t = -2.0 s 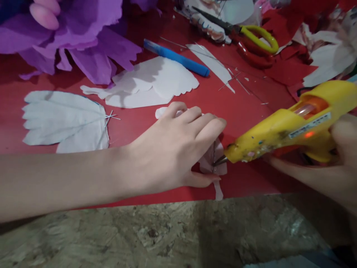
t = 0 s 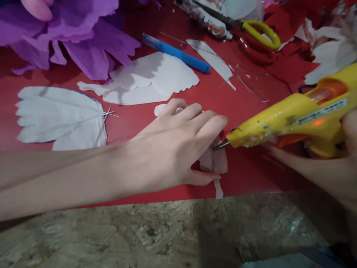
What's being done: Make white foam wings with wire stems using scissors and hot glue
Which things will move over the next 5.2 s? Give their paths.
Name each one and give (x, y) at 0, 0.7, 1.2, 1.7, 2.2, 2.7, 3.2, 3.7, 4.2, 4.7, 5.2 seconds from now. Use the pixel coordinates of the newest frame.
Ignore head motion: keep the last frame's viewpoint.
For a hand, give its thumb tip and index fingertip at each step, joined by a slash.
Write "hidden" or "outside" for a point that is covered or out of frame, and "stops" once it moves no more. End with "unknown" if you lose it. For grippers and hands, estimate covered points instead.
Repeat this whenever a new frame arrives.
yellow hot glue gun: (307, 115) (313, 104) (306, 119) (333, 91) (346, 78) outside (317, 83) (303, 90) (342, 78) stops
white foam wing with wire: (213, 155) (213, 155) (213, 155) (213, 155) (209, 137) (218, 137) (204, 142) stops
left hand: (212, 166)/(214, 140) (213, 168)/(215, 138) (211, 168)/(215, 140) (214, 170)/(217, 131) (233, 146)/(217, 118) (233, 96)/(212, 140) (210, 197)/(222, 142) (205, 206)/(219, 159) (205, 219)/(222, 160) (204, 215)/(213, 147) (209, 213)/(205, 151)
right hand: (265, 145)/(329, 140) (266, 137)/(314, 128) (272, 147)/(324, 139) (288, 131)/(339, 125) unknown

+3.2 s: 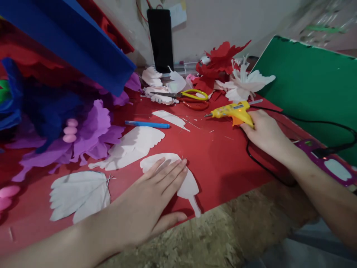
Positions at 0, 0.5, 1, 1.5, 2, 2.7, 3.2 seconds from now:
yellow hot glue gun: (237, 112) (234, 116) (231, 119) stops
left hand: (187, 216)/(188, 173) (189, 226)/(194, 184) (189, 236)/(195, 185) (187, 233)/(186, 177) (189, 230)/(182, 182) (188, 224)/(181, 186) (187, 223)/(182, 188)
right hand: (241, 125)/(241, 123) (240, 126)/(240, 120) (202, 190)/(189, 179) (198, 185)/(186, 172) (196, 179)/(187, 170) (199, 194)/(189, 183) (203, 201)/(197, 197)

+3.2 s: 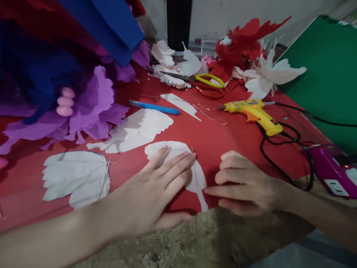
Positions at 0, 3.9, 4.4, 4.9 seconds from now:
white foam wing cutout: (138, 128) (129, 142) (135, 131) (149, 123)
right hand: (216, 198)/(207, 192) (116, 132)/(116, 142) (140, 132)/(133, 118) (161, 118)/(150, 112)

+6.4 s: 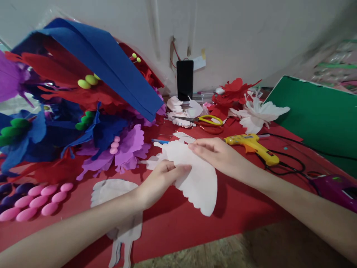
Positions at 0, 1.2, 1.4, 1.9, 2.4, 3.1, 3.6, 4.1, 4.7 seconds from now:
scissors with yellow and red handles: (197, 121) (199, 119) (201, 110) (231, 111) (226, 147) (217, 155) (217, 156) (216, 159) (213, 164)
white foam wing cutout: (194, 175) (188, 173) (186, 173) (176, 153) (155, 123) (151, 120) (150, 120) (152, 121) (168, 150)
left hand: (193, 167)/(182, 186) (188, 164)/(180, 187) (187, 165)/(180, 186) (174, 143)/(176, 163) (153, 114)/(157, 126) (149, 115)/(151, 123) (148, 114)/(152, 122) (150, 116)/(154, 122) (173, 142)/(168, 159)
right hand: (187, 147)/(194, 158) (200, 123)/(201, 117) (205, 119)/(203, 106) (222, 111)/(224, 121) (224, 172)/(203, 165) (225, 182)/(203, 179) (225, 185)/(201, 182) (224, 189)/(203, 184) (219, 194)/(211, 212)

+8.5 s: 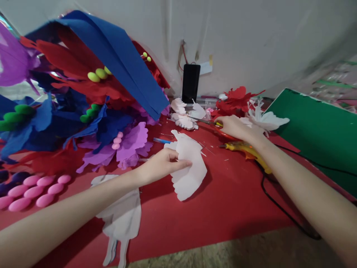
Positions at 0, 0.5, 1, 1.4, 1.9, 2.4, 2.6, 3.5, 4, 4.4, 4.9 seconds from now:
scissors with yellow and red handles: (215, 124) (201, 125) stops
white foam wing cutout: (189, 165) (188, 166) (184, 167) (187, 164) (201, 163) (214, 147) (199, 172) (198, 180) (200, 206) (198, 196) (196, 189)
white foam wing cutout: hidden hidden hidden hidden (177, 153) (173, 151) (167, 149) (161, 148) stops
left hand: (194, 165)/(173, 172) (194, 167)/(189, 169) (192, 168)/(186, 163) (182, 150)/(178, 136) (168, 156)/(170, 156) (177, 177)/(184, 167) (170, 179)/(178, 167) (197, 209)/(198, 207) (200, 233)/(204, 219) (190, 207)/(206, 215) (193, 194)/(201, 208)
right hand: (215, 129)/(212, 126) (201, 127)/(202, 124) (190, 151)/(188, 148) (195, 157)/(197, 157) (213, 150)/(216, 149) (225, 152)/(221, 154) (204, 183)/(199, 184) (214, 155)/(215, 156) (220, 156)/(220, 159) (223, 154)/(222, 157) (230, 159)/(228, 161)

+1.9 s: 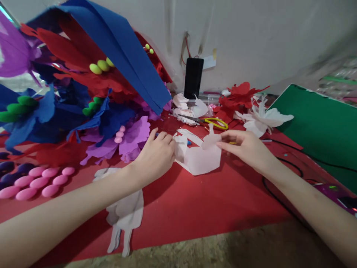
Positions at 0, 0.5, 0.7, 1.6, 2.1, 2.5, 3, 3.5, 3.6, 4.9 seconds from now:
white foam wing cutout: (203, 158) (217, 142) (201, 166) (200, 175) (202, 199) (199, 189) (199, 183) (198, 187) (198, 189) (189, 170)
white foam wing cutout: (180, 147) (175, 145) (170, 143) (163, 142) (163, 142) (163, 142) (163, 142) (163, 142) (163, 142) (172, 141)
left hand: (170, 151)/(172, 151) (179, 172)/(185, 161) (172, 173)/(180, 162) (198, 202)/(199, 200) (201, 225)/(206, 212) (191, 200)/(207, 208) (195, 187)/(203, 200) (196, 198)/(196, 188) (191, 197)/(194, 192) (181, 166)/(182, 161)
right hand: (216, 145)/(218, 144) (228, 147)/(224, 148) (206, 177)/(201, 179) (216, 151)/(217, 152) (222, 152)/(222, 154) (225, 150)/(224, 153) (232, 154)/(230, 157) (235, 158)/(237, 161) (235, 158)/(237, 160) (238, 154)/(231, 154)

